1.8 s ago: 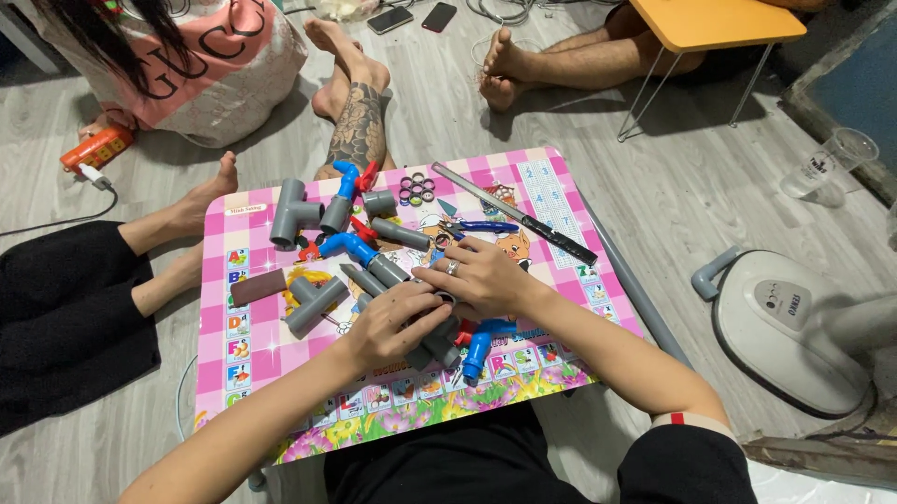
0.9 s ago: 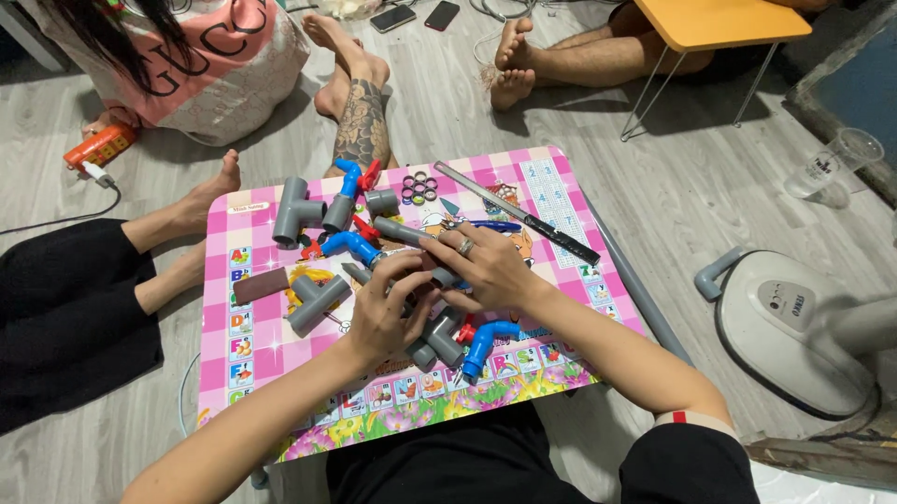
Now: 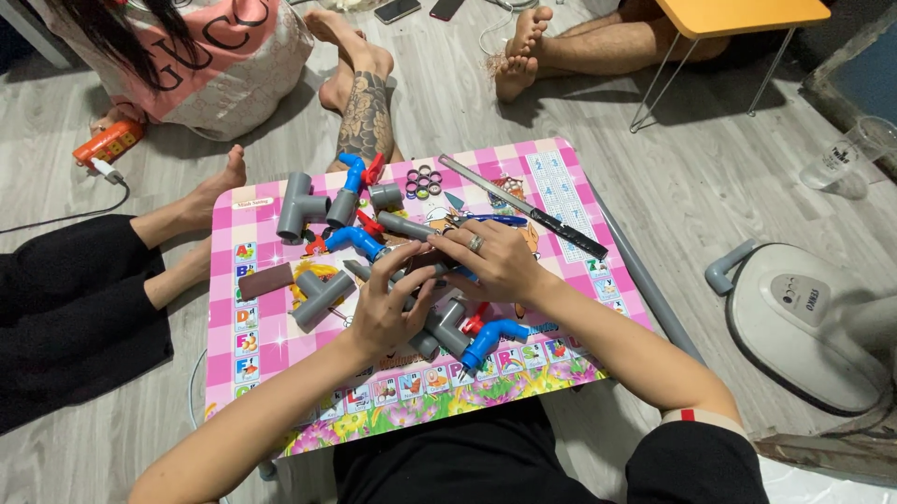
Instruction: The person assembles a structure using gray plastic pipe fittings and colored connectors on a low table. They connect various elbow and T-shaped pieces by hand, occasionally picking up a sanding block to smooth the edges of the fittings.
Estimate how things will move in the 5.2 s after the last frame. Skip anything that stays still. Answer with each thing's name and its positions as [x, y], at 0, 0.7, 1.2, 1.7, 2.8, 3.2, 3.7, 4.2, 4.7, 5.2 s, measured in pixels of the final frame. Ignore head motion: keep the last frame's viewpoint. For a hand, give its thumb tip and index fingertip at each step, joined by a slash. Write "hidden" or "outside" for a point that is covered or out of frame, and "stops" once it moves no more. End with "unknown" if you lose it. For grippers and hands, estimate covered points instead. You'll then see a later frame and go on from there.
folded brown sandpaper: [429, 262] [440, 253] [434, 261] [438, 261] [428, 236] [425, 231] [434, 232] [435, 228] [430, 231] [422, 250]
straight gray pipe: [423, 343] [423, 343] [423, 343] [423, 343] [423, 343] [423, 343] [423, 343] [404, 340] [391, 355] [389, 356]
left hand: [432, 278]/[438, 268] [428, 288]/[442, 283] [424, 291]/[443, 280] [413, 295]/[437, 279] [389, 250]/[382, 239] [391, 244]/[381, 239] [399, 247]/[393, 244] [399, 245]/[399, 239] [417, 256]/[397, 224] [418, 259]/[407, 232]
right hand: [442, 272]/[428, 237] [437, 264]/[461, 191] [443, 262]/[429, 227] [440, 264]/[438, 226] [448, 245]/[458, 195] [453, 251]/[465, 188] [445, 255]/[459, 186] [446, 251]/[455, 194] [444, 248]/[451, 207] [446, 271]/[441, 252]

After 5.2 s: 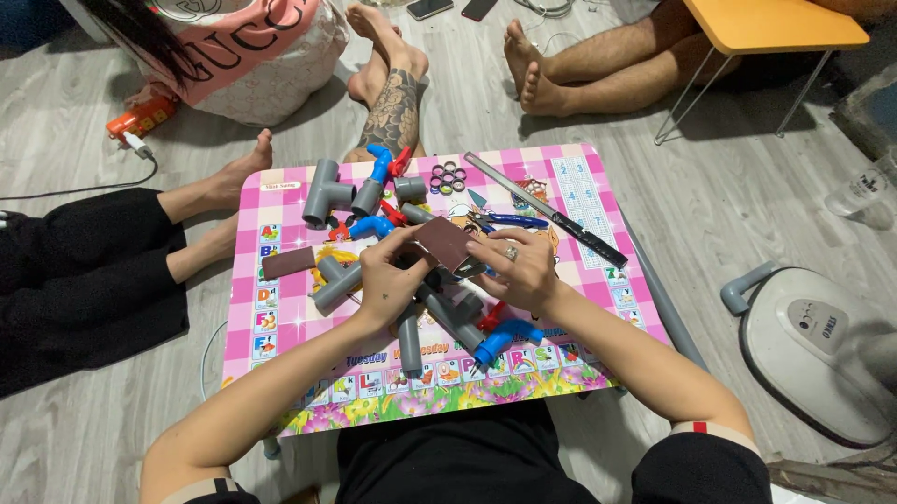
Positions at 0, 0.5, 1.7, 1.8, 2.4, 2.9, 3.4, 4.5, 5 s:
folded brown sandpaper: [446, 244] [450, 245] [440, 262] [439, 262] [436, 266] [437, 263] [436, 267] [431, 264] [434, 258]
left hand: [441, 252]/[432, 225] [446, 249]/[436, 217] [449, 260]/[443, 217] stops
right hand: [469, 266]/[466, 246] [462, 274]/[454, 271] [461, 277]/[444, 302] [460, 273]/[440, 303] [463, 275]/[437, 311] [465, 269]/[439, 301] [459, 275]/[437, 302] [464, 271]/[433, 293] [461, 274]/[442, 279]

